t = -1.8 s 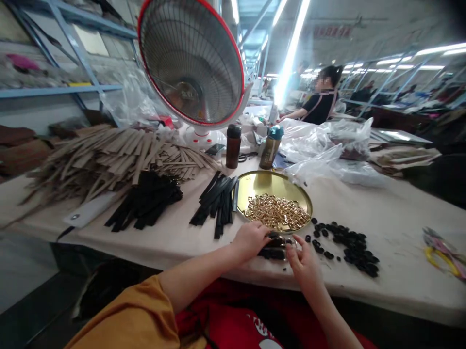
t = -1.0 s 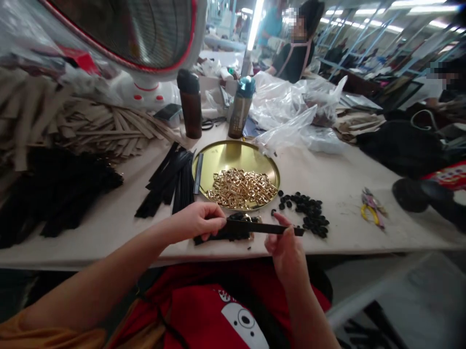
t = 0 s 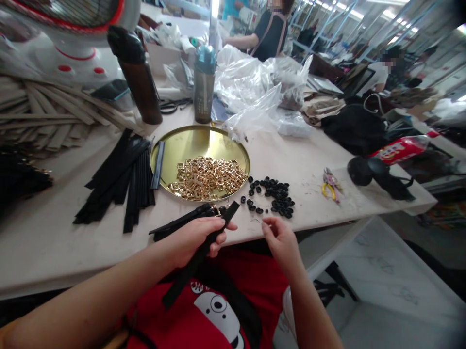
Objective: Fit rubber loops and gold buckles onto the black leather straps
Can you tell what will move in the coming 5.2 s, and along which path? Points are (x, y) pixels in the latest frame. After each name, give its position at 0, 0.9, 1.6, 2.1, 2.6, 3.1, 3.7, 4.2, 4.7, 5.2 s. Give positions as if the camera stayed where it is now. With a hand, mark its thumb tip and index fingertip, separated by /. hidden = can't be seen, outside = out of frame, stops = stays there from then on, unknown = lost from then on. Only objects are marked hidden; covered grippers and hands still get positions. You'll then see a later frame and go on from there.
black leather strap: (202, 253) (179, 298) (190, 271) (198, 270) (199, 280) (183, 231) (176, 220) (184, 254) (188, 274) (192, 264)
black rubber loop: hidden (240, 247) (239, 238) (233, 242) (224, 269) hidden hidden hidden hidden hidden
gold buckle: hidden hidden hidden hidden hidden (233, 188) (209, 201) (219, 239) (226, 246) (210, 246)
left hand: (227, 221)/(235, 227) (212, 259)/(227, 268) (216, 240)/(224, 253) (219, 250)/(215, 266) (215, 282)/(224, 279) (201, 221)/(204, 231) (195, 205)/(199, 210) (210, 241)/(207, 250) (211, 261)/(215, 263) (213, 254)/(210, 260)
right hand: (262, 223)/(261, 221) (246, 243)/(244, 245) (243, 238)/(241, 231) (237, 244)/(237, 233) (231, 267)/(230, 258) (233, 192)/(233, 190) (211, 204)/(211, 206) (218, 243)/(219, 231) (231, 245)/(230, 233) (214, 253)/(213, 251)

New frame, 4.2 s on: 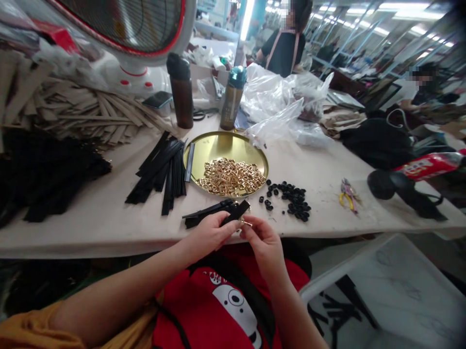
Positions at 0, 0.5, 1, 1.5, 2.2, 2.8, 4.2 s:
black leather strap: (217, 231) (218, 249) (221, 243) (222, 245) (231, 243) (232, 222) (222, 246)
gold buckle: (245, 224) (251, 231) (237, 230) (238, 235) (243, 236) (241, 217) hidden
black rubber loop: hidden hidden hidden hidden hidden (287, 185) (249, 238)
left hand: (240, 222)/(235, 231) (238, 240)/(240, 245) (240, 235)/(236, 242) (242, 239)/(237, 246) (251, 241)/(237, 243) (255, 218)/(245, 227) (240, 241)/(237, 251)
right hand: (245, 227)/(245, 217) (256, 229)/(254, 221) (240, 235)/(238, 235) (248, 232)/(245, 237) (250, 239)/(248, 242) (291, 184)/(288, 183) (254, 236)/(252, 242)

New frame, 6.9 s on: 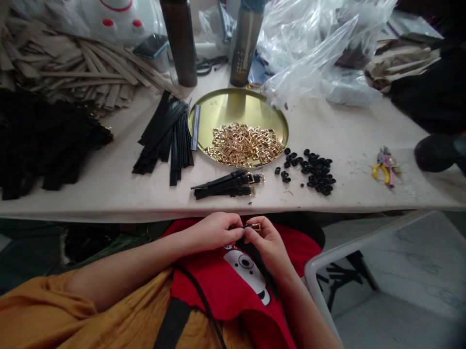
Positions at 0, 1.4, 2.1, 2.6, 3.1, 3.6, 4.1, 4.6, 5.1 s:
black leather strap: (230, 231) (223, 248) (226, 245) (225, 248) (225, 256) (224, 254) (225, 258) (224, 260) (222, 264)
gold buckle: (256, 227) (253, 250) (250, 248) (250, 251) (249, 259) (251, 254) hidden hidden hidden
left hand: (243, 233)/(239, 238) (234, 255)/(235, 253) (237, 252)/(237, 246) (233, 253)/(237, 247) (232, 257)/(236, 258) (235, 258)/(229, 262) (232, 265)/(226, 271) (232, 266)/(226, 274) (232, 269)/(222, 280)
right hand: (246, 230)/(250, 225) (243, 246)/(246, 244) (243, 243)/(246, 242) (237, 248)/(243, 244) (237, 257)/(240, 255) (240, 249)/(245, 250) (240, 257)/(238, 257) (239, 260)/(237, 257) (237, 263)/(235, 261)

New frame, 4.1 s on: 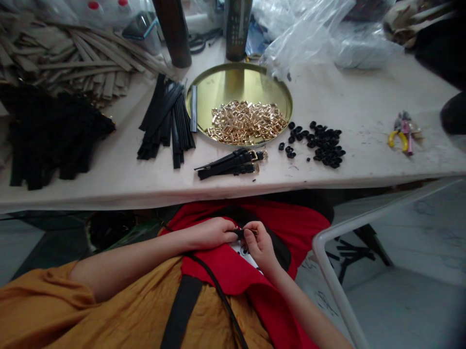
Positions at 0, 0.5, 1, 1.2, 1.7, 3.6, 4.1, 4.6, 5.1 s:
bunch of black straps with gold buckles: (232, 164) (232, 164) (232, 164) (232, 164) (232, 164) (219, 164) (87, 143) (101, 143) (101, 143)
left hand: (237, 238)/(233, 244) (238, 238)/(232, 246) (238, 240)/(228, 251) (236, 241)/(228, 248) (237, 243)/(230, 248) (211, 160)/(212, 158) (108, 148)/(83, 122) (125, 144)/(121, 127) (160, 115)/(158, 120)

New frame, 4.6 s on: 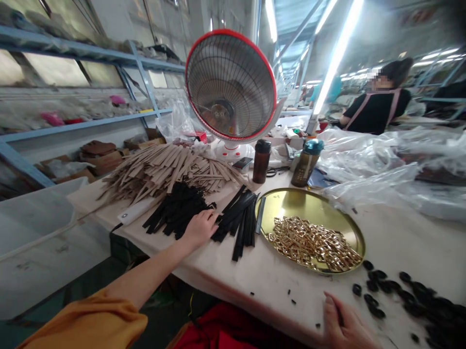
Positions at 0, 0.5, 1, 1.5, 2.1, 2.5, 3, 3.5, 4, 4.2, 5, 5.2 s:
black leather strap: hidden (246, 209) (239, 214) (303, 313) (282, 253) (279, 246) (297, 259) (300, 261) (235, 204) (236, 206) (313, 282) (329, 306)
round gold tray of buckles: (309, 231) (309, 231) (309, 231) (309, 231) (302, 222) (301, 221) (319, 232) (324, 235) (336, 246) (338, 249) (327, 232) (327, 232)
pile of plain black leather straps: (238, 218) (238, 218) (238, 218) (238, 218) (238, 218) (238, 218) (238, 218) (238, 218) (241, 221) (242, 224) (254, 218) (254, 218)
left hand: (216, 225)/(219, 214) (243, 212)/(239, 213) (248, 211)/(247, 211) (308, 312)/(304, 310) (283, 253)/(286, 254) (281, 245)/(281, 248) (300, 258)/(298, 262) (306, 260)/(304, 264) (243, 203)/(244, 204) (240, 202)/(241, 203) (319, 275)/(311, 278) (337, 305)/(327, 307)
right hand: (327, 304)/(327, 295) (330, 299)/(327, 293) (330, 298)/(326, 293) (343, 292)/(339, 281) (318, 272)/(316, 264) (316, 269)/(319, 270) (341, 289)/(344, 290) (348, 293)/(352, 297) (346, 302)/(351, 299) (346, 302)/(350, 299) (366, 298)/(366, 291) (388, 300)/(378, 299)

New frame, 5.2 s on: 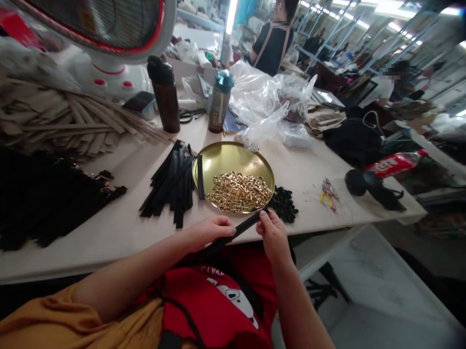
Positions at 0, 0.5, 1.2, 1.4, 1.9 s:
black leather strap: (233, 234) (251, 234) (240, 218) (232, 230) (233, 241)
left hand: (237, 233)/(232, 235) (237, 238)/(239, 239) (249, 210)/(249, 214) (246, 218)/(248, 221) (248, 233)/(255, 232)
right hand: (262, 213)/(258, 213) (280, 218)/(279, 216) (255, 252)/(254, 255) (289, 224)/(287, 224) (276, 223)/(273, 220)

